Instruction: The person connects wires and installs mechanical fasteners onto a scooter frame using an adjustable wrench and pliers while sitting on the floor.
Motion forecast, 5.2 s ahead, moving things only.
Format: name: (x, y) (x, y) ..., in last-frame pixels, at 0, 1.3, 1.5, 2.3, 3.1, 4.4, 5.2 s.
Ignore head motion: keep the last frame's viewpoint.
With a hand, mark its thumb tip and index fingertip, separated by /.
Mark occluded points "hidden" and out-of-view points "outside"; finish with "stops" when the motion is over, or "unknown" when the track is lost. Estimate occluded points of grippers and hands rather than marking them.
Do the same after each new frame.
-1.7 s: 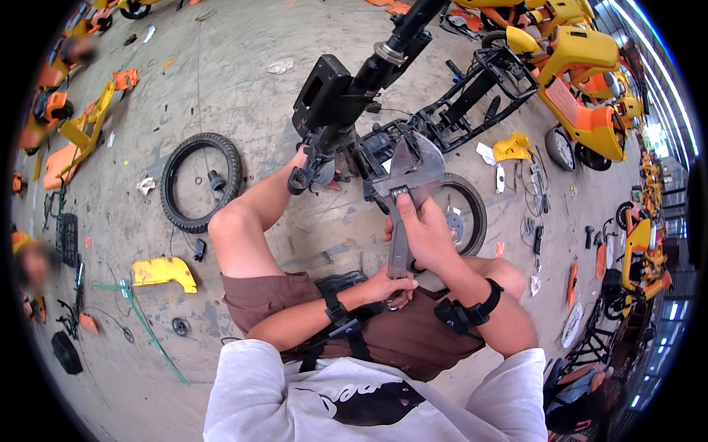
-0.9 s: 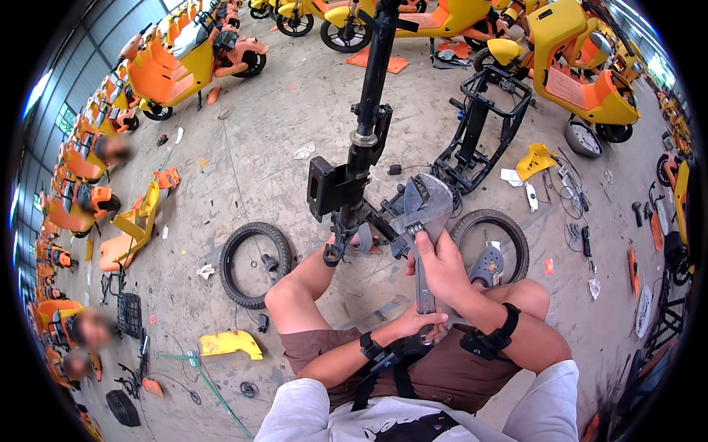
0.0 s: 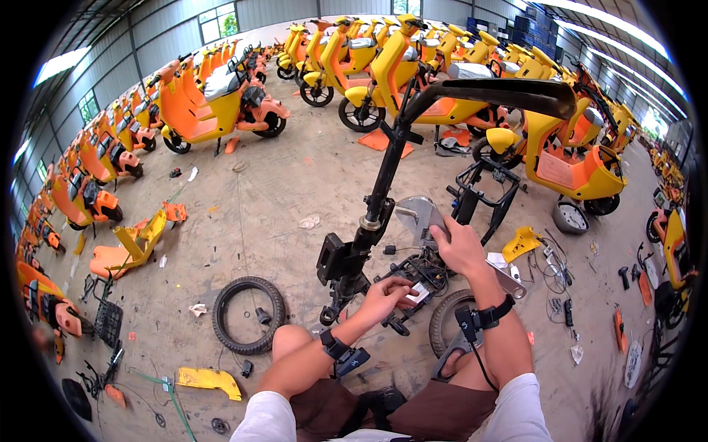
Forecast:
large silver adjustable wrench: (448, 241) (436, 236) (436, 236) (434, 231) (427, 227) (427, 232) (426, 234)
left hand: (407, 286)/(413, 283) (396, 296)/(404, 297) (397, 296)/(404, 298) (393, 299)/(401, 300) (396, 301)/(403, 304) (398, 301)/(405, 303) (345, 222)/(353, 217)
right hand: (435, 227)/(440, 223) (421, 225)/(430, 204) (419, 229)/(432, 202) (422, 232)/(427, 199) (416, 224)/(420, 199) (410, 229)/(424, 227) (416, 228)/(421, 226)

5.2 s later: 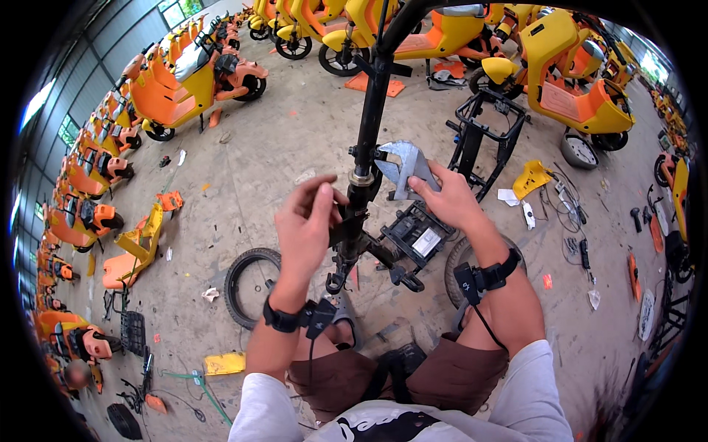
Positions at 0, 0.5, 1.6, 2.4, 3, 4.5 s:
large silver adjustable wrench: (426, 183) (416, 185) (418, 190) (423, 200) (444, 206) (426, 203)
left hand: (326, 187)/(335, 178) (344, 147)/(346, 156) (342, 146)/(343, 156) (305, 140)/(307, 151) (302, 134)/(305, 142) (337, 144)/(336, 153)
right hand: (413, 179)/(419, 174) (414, 169)/(413, 177) (398, 209)/(418, 145) (388, 213)/(412, 144) (414, 221)/(431, 154) (403, 208)/(418, 144)

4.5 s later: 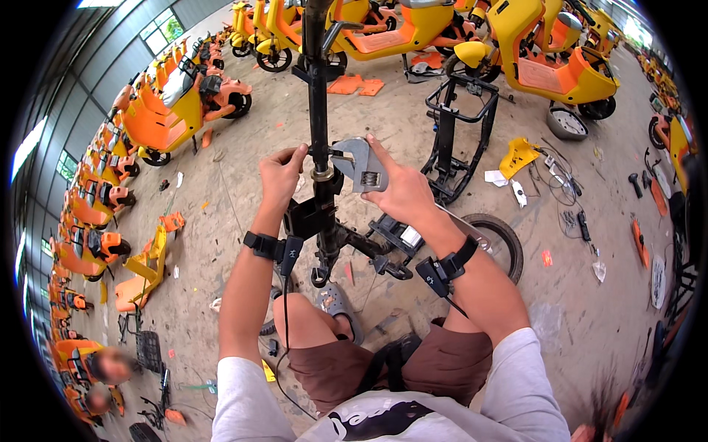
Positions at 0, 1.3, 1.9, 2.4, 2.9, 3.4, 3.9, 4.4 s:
large silver adjustable wrench: (389, 189) (373, 183) (395, 177) (530, 181) (501, 361) (461, 378) (570, 395) (636, 334)
left hand: (303, 146)/(306, 154) (276, 141)/(279, 147) (281, 136)/(284, 143) (292, 140)/(295, 147) (294, 138)/(295, 145) (282, 142)/(282, 148) (285, 137)/(287, 140) (280, 146)/(279, 150)
right hand: (368, 197)/(373, 134) (356, 206)/(370, 141) (392, 199)/(398, 138) (530, 210)/(564, 162) (494, 376)/(518, 356) (460, 389)/(477, 376) (575, 375)/(587, 369) (473, 342)/(474, 334)

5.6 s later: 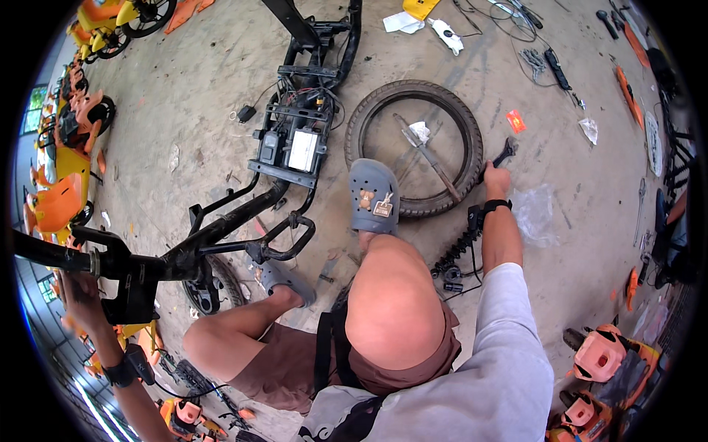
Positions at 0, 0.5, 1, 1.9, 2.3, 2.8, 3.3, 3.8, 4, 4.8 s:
small black adjustable wrench: (501, 158) (496, 168) (122, 280) (89, 254) (90, 245) (94, 237) (93, 220) (95, 223) (94, 227) (101, 215)
left hand: (73, 270)/(68, 256) (69, 247)/(83, 238) (75, 226)/(92, 223) (75, 226)/(97, 227) (78, 226)/(98, 227) (75, 228)/(97, 228) (76, 224)/(95, 227) (76, 224)/(97, 224) (75, 226)/(95, 227) (74, 228)/(95, 219)
right hand: (486, 160)/(496, 174) (495, 143)/(493, 143) (112, 328)/(128, 286) (125, 226)/(96, 211) (124, 221)/(93, 211) (121, 221)/(98, 214) (113, 207)/(103, 192) (103, 212)/(108, 191) (100, 208)/(123, 193) (96, 225)/(97, 200)

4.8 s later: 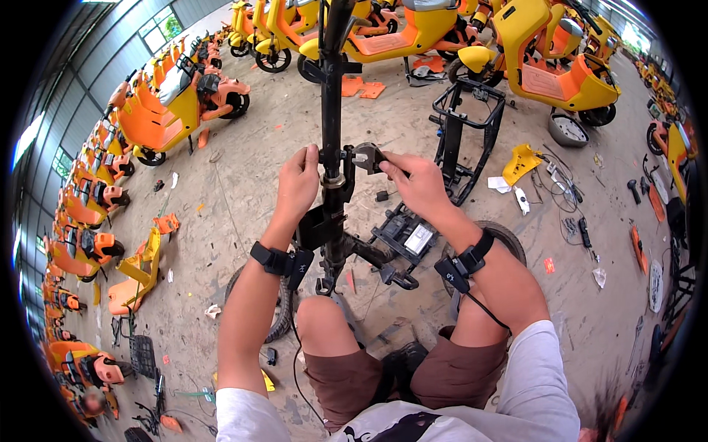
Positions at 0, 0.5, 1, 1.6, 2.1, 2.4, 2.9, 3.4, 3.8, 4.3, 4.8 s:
small black adjustable wrench: (384, 164) (375, 164) (373, 164) (374, 163) (363, 164) (364, 164) (412, 178) (440, 189) (434, 191) (421, 179) (385, 165)
left hand: (314, 146)/(319, 160) (313, 146)/(318, 159) (314, 145)/(318, 161) (316, 147)/(319, 160) (302, 148)/(308, 166) (294, 145)/(299, 148) (282, 142)/(284, 143) (284, 138)/(287, 144) (283, 139)/(287, 146) (304, 150)/(305, 153) (312, 152)/(316, 152)
right hand: (383, 164)/(383, 156) (377, 164)/(375, 153) (375, 170)/(376, 161) (375, 161)/(374, 163) (366, 164)/(367, 173) (367, 166)/(366, 167) (414, 179)/(416, 180) (441, 189)/(443, 190) (436, 192)/(438, 192) (418, 188)/(423, 171) (379, 170)/(384, 151)

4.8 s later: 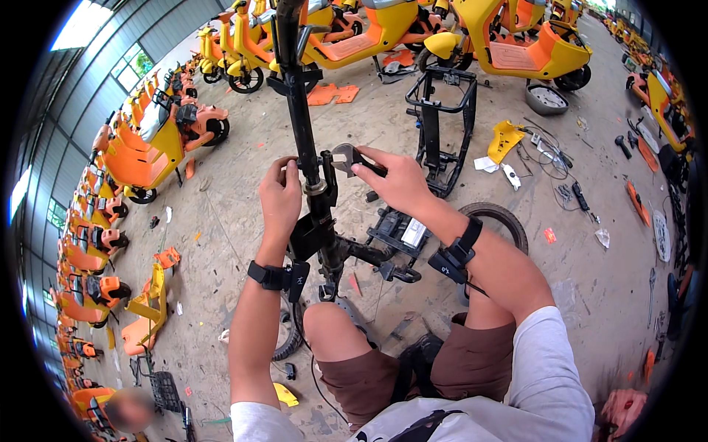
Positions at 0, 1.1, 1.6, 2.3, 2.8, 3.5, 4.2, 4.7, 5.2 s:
small black adjustable wrench: (363, 165) (346, 165) (347, 162) (351, 165) (351, 164) (353, 164) (350, 167) (350, 164) (367, 167)
left hand: (292, 163)/(296, 163) (289, 161)/(292, 160) (293, 164)/(296, 161) (295, 162)/(297, 161) (289, 164)/(293, 159) (295, 173)/(296, 164) (295, 176)/(296, 161) (291, 175)/(295, 161) (275, 174)/(265, 183)
right hand: (358, 169)/(360, 151) (352, 170)/(353, 166) (352, 164)/(353, 162) (352, 168)/(357, 175) (350, 161)/(366, 171) (348, 156)/(370, 178) (350, 159)/(365, 177) (347, 156)/(369, 179) (364, 159)/(376, 178)

